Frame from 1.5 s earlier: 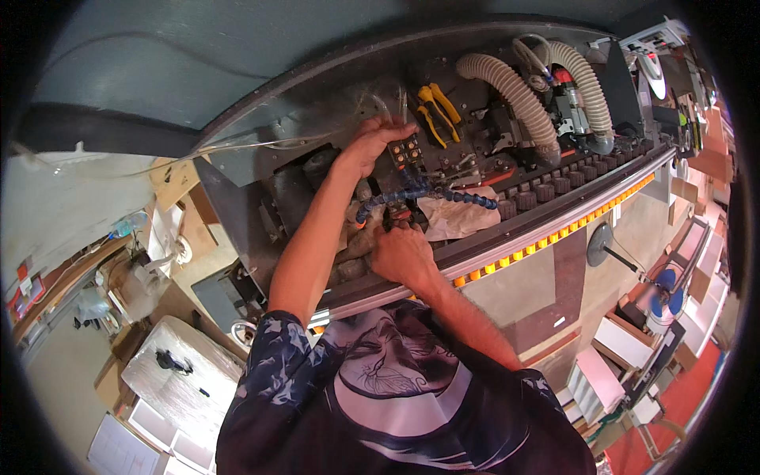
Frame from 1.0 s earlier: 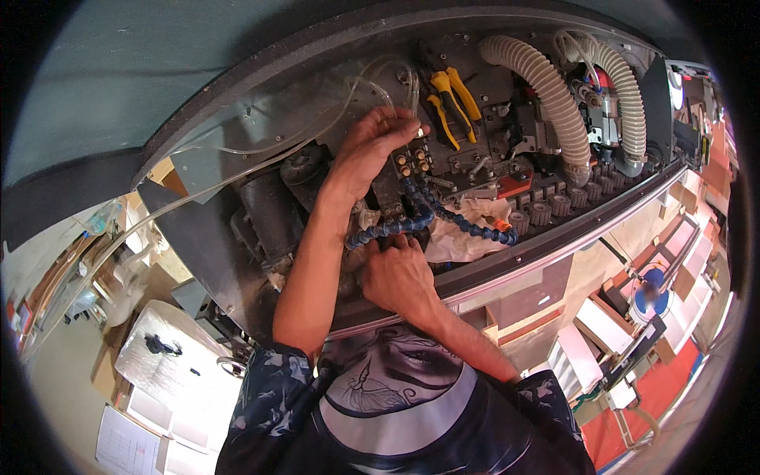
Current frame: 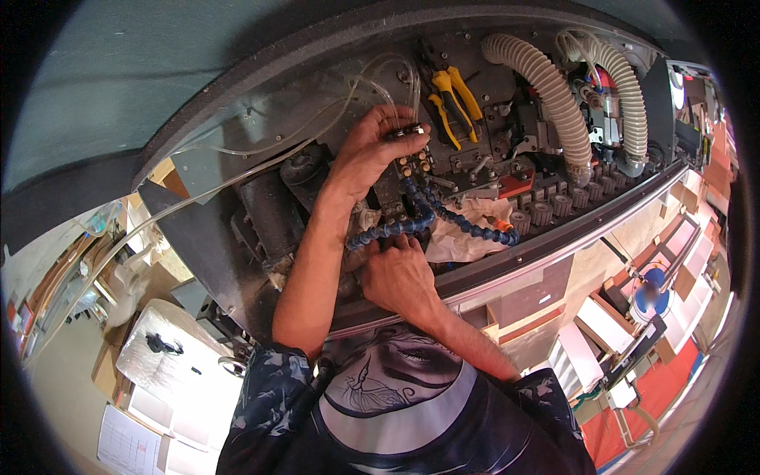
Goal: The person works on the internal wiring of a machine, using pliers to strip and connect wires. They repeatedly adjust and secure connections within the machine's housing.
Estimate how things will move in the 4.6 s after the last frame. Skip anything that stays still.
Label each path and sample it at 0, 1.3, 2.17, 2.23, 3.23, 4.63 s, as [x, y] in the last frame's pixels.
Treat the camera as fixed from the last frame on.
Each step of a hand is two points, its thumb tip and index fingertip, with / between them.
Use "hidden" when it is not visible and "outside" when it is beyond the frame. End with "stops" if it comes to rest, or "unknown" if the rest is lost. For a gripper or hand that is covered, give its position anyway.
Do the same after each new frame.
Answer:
long clear plastic tube: [208, 194] [208, 194] [208, 194] [208, 194] [208, 194] [108, 129]
left hand: [425, 137]/[413, 116] [391, 151]/[395, 117] [399, 151]/[392, 109] [400, 153]/[393, 110] [398, 152]/[393, 111] [405, 133]/[405, 112]
right hand: [376, 267]/[383, 251] [371, 241]/[376, 226] stops

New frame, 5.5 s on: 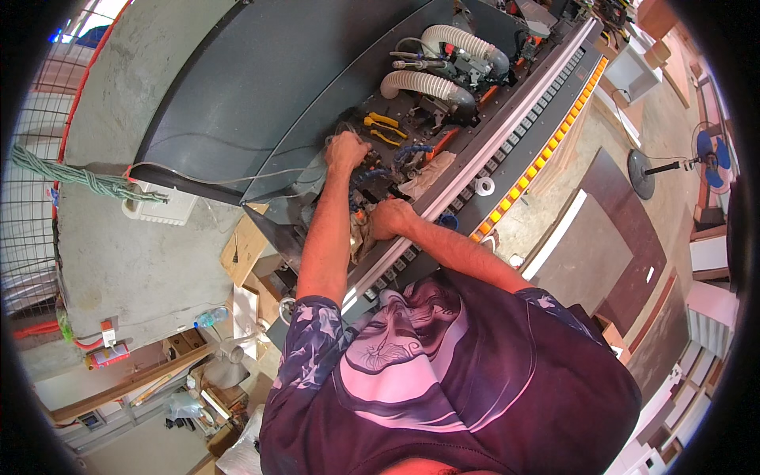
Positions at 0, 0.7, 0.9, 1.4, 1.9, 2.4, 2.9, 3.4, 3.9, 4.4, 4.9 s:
left hand: [369, 147]/[361, 146] [364, 145]/[356, 145] [366, 145]/[359, 145] [369, 147]/[360, 149] [367, 147]/[360, 148] [367, 148]/[360, 148] [367, 139]/[365, 140] [362, 130]/[362, 143] [359, 137]/[354, 146] [370, 146]/[361, 145] [366, 146]/[358, 145]

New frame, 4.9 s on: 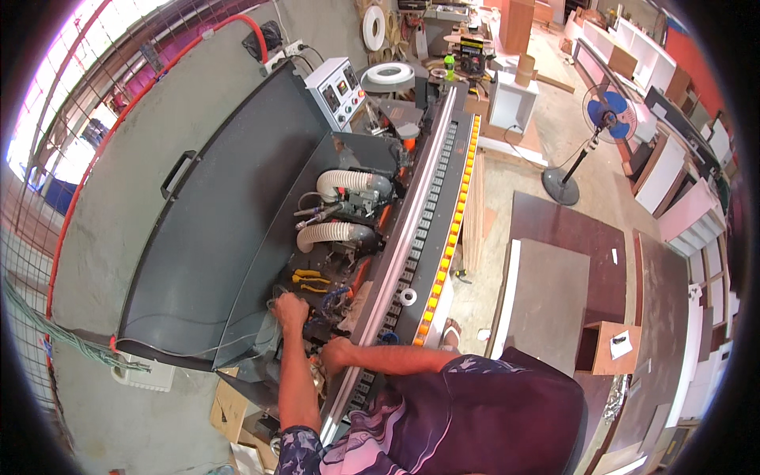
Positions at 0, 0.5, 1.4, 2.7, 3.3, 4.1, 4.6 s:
yellow-handled pliers: [301, 287] [300, 289] [310, 284] [307, 285] [300, 298] [301, 303] [297, 290]
long clear plastic tube: [199, 353] [204, 352] [191, 350] [205, 364] [207, 361] [215, 356] [199, 355]
left hand: [301, 301]/[296, 302] [275, 335]/[270, 336] [283, 324]/[279, 324] [308, 311]/[301, 299] [319, 309]/[310, 292] [325, 305]/[312, 289] [322, 306]/[303, 293]
right hand: [336, 370]/[334, 362] [304, 298]/[309, 292] [321, 295]/[322, 289] [313, 274]/[311, 267] [305, 288]/[302, 282] [302, 291]/[301, 283] [302, 278]/[301, 271]

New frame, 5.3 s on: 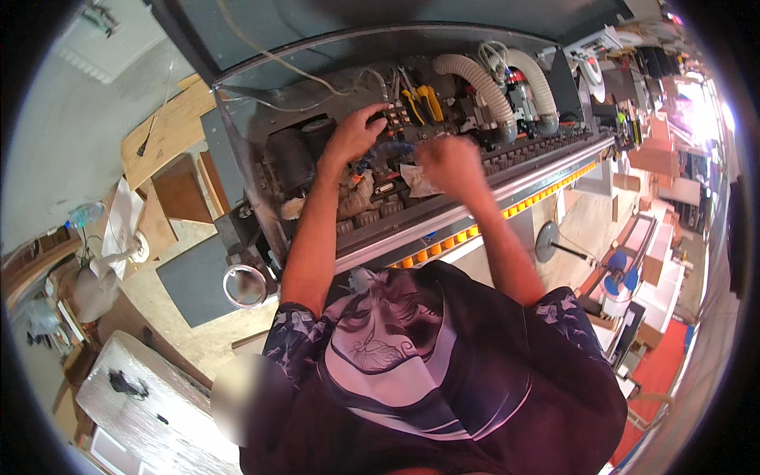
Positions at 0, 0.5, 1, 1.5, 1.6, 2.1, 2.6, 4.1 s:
left hand: [384, 123]/[387, 108] [395, 130]/[397, 108] [397, 133]/[404, 106] [395, 133]/[403, 107] [396, 134]/[403, 108] [398, 134]/[396, 107] [398, 133]/[391, 108] [411, 130]/[410, 111]
right hand: [417, 155]/[425, 158] [373, 211]/[376, 207] [371, 209]/[374, 199] stops

